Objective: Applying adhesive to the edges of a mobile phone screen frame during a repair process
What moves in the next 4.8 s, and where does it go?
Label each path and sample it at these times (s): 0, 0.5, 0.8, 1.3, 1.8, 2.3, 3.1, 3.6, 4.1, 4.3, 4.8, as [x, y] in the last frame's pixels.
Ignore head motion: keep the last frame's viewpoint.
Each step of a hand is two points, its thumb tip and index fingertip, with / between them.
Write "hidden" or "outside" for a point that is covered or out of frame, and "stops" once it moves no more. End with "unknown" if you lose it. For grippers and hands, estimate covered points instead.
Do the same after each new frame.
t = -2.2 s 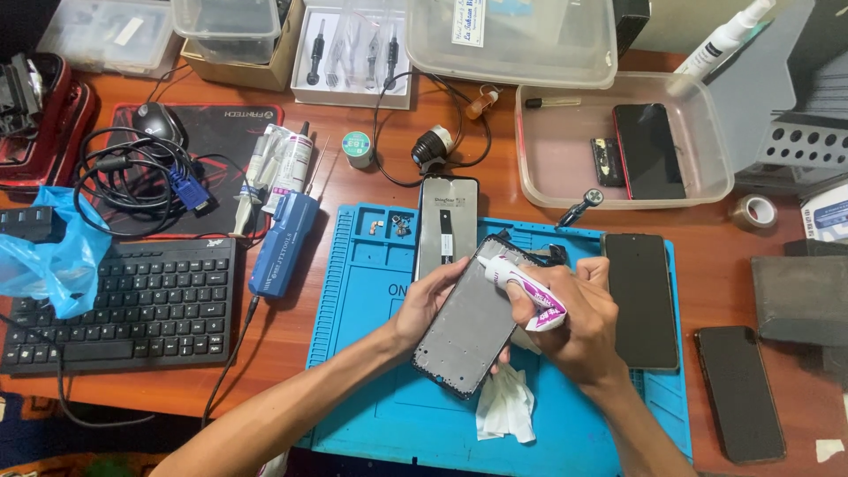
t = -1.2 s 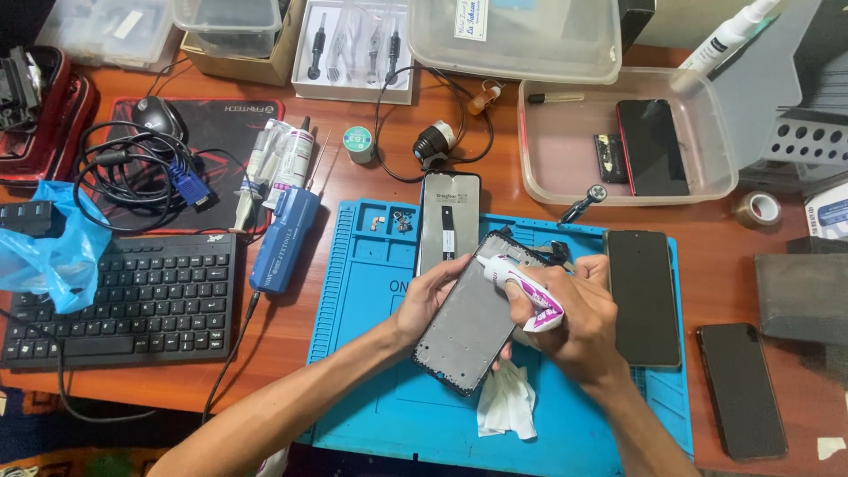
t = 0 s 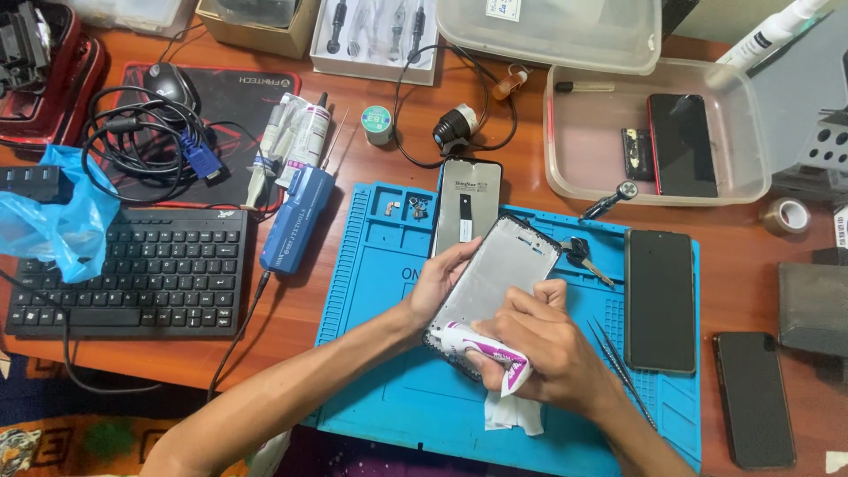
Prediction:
white and purple adhesive tube: [482, 352] [480, 350] [480, 349] [485, 345] [487, 345] [488, 342] [493, 335] [495, 332] [496, 332] stops
right hand: [471, 363]/[472, 325] [468, 363]/[470, 324] [468, 363]/[471, 326] [473, 356]/[475, 323] [473, 353]/[475, 324] [477, 351]/[479, 324] [482, 344]/[485, 319] [481, 341]/[484, 315] [482, 342]/[485, 315] [486, 330]/[486, 320] [486, 329]/[488, 321]

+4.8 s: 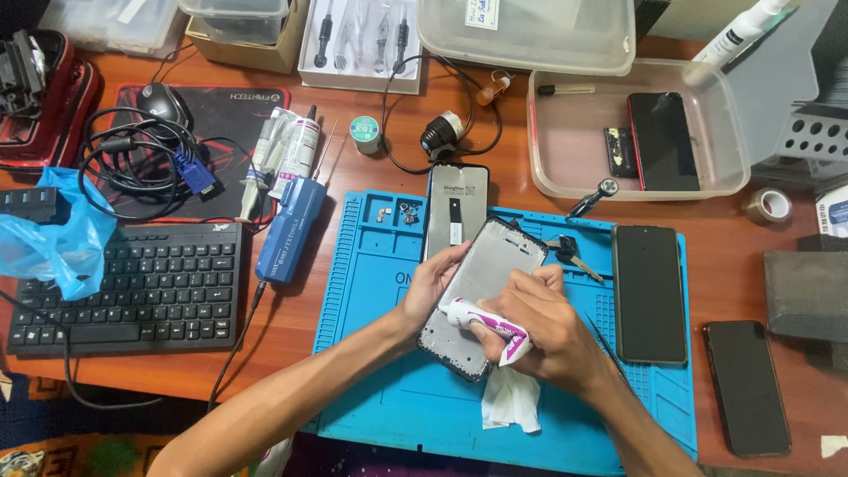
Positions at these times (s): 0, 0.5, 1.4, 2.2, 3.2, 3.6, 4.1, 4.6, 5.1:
white and purple adhesive tube: [489, 325] [493, 318] [497, 313] [499, 311] [604, 228] [604, 238] [554, 246] [531, 271] [529, 270]
left hand: [462, 247]/[487, 253] [462, 249]/[487, 256] [460, 250]/[487, 254] [459, 253]/[486, 252] [476, 237]/[516, 274] [472, 231]/[511, 267] [474, 234]/[514, 269] [480, 243]/[516, 271] [484, 244]/[520, 270]
right hand: [475, 327]/[477, 319] [480, 321]/[481, 310] [483, 322]/[487, 310] [484, 324]/[490, 306] [629, 233]/[588, 221] [658, 260]/[584, 204] [532, 281]/[542, 210] [514, 282]/[518, 246] [517, 274]/[518, 246]

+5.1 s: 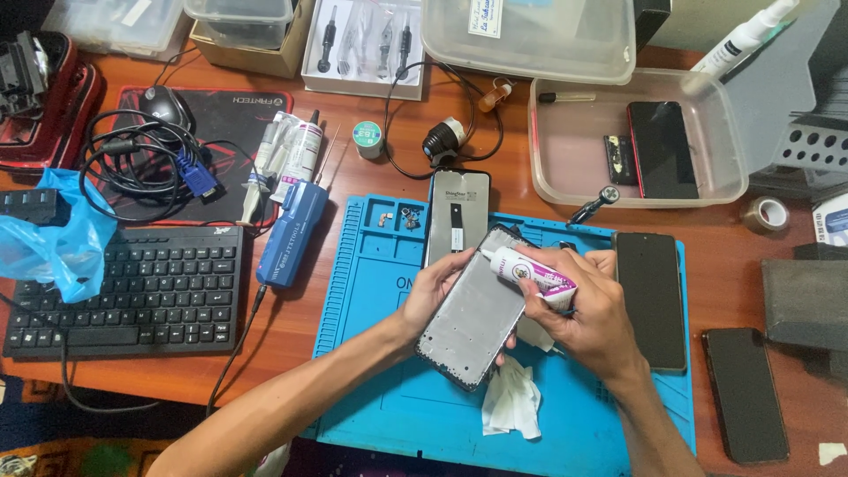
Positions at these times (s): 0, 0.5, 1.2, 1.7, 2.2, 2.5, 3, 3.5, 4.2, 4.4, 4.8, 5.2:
white and purple adhesive tube: [531, 276] [528, 278] [526, 279] [525, 280] [522, 284] [522, 284] [520, 285] [519, 287] [514, 292] stops
left hand: [486, 249]/[522, 275] [485, 251]/[524, 278] [486, 249]/[524, 274] [486, 249]/[525, 276] [485, 248]/[520, 279] [486, 248]/[523, 279] [483, 245]/[524, 279] [484, 245]/[524, 280] [487, 248]/[525, 277] [483, 248]/[521, 276] [483, 250]/[521, 273] [455, 261]/[486, 262]
right hand: [520, 279]/[520, 251] [515, 289]/[518, 252] [512, 285]/[513, 250] [514, 288]/[511, 254] [513, 292]/[508, 258] [514, 291]/[510, 257] [512, 299]/[509, 267] [510, 300]/[505, 269] [509, 301]/[501, 270] [507, 300]/[498, 271] [507, 300]/[500, 269] [501, 307]/[494, 270]

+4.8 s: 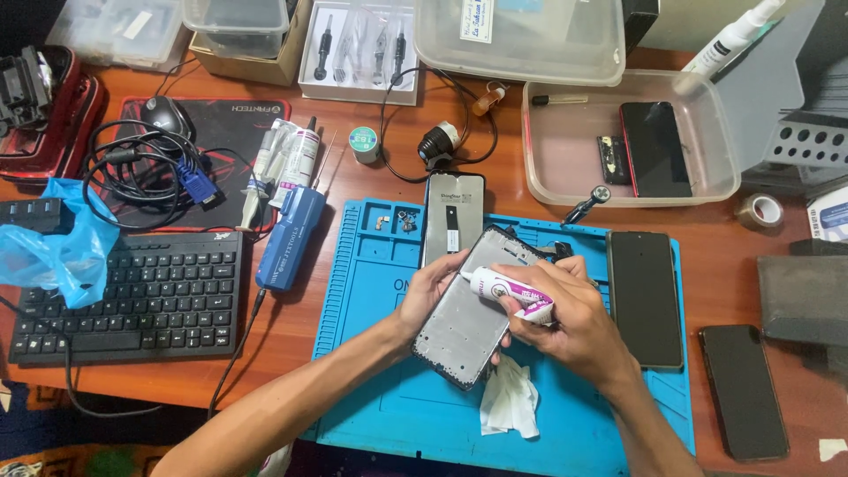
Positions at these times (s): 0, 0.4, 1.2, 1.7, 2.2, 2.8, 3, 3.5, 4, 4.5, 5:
gray phone screen frame with black edges: [476, 307] [476, 306] [477, 307] [478, 308] [477, 307] [478, 307] [478, 307] [479, 309] [448, 264] [412, 211] [436, 217]
white and purple adhesive tube: [511, 293] [508, 297] [505, 303] [500, 309] [503, 306] [505, 305] [505, 304] [506, 302] [595, 229] [539, 256] [539, 271]
left hand: [479, 252]/[517, 275] [453, 264]/[484, 265] [459, 265]/[488, 267] [458, 264]/[488, 268] [458, 260]/[486, 266] [461, 261]/[488, 268] [461, 262]/[488, 270] [459, 260]/[486, 268] [429, 211]/[486, 228] [390, 168]/[445, 182] [406, 179]/[463, 195]
right hand: [504, 301]/[496, 271] [497, 309]/[490, 272] [492, 321]/[489, 280] [493, 319]/[481, 286] [494, 318]/[484, 285] [497, 316]/[488, 282] [494, 316]/[486, 278] [496, 317]/[491, 281] [599, 242]/[590, 214] [526, 270]/[532, 236] [518, 274]/[542, 221]

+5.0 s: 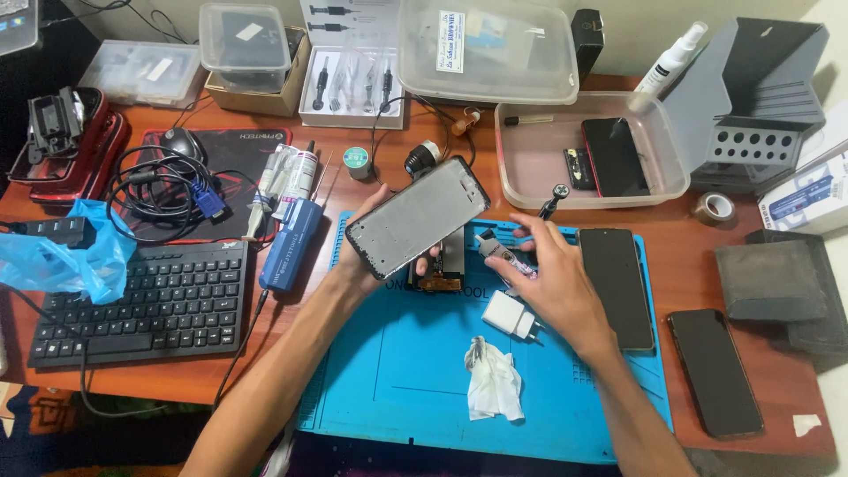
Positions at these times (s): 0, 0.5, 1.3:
gray phone screen frame with black edges: [417, 217] [461, 255] [439, 243]
left hand: [389, 184]/[440, 199] [429, 247]/[457, 244] [431, 287]/[451, 229]
right hand: [489, 262]/[509, 216] [499, 257]/[512, 194] [477, 266]/[484, 199]

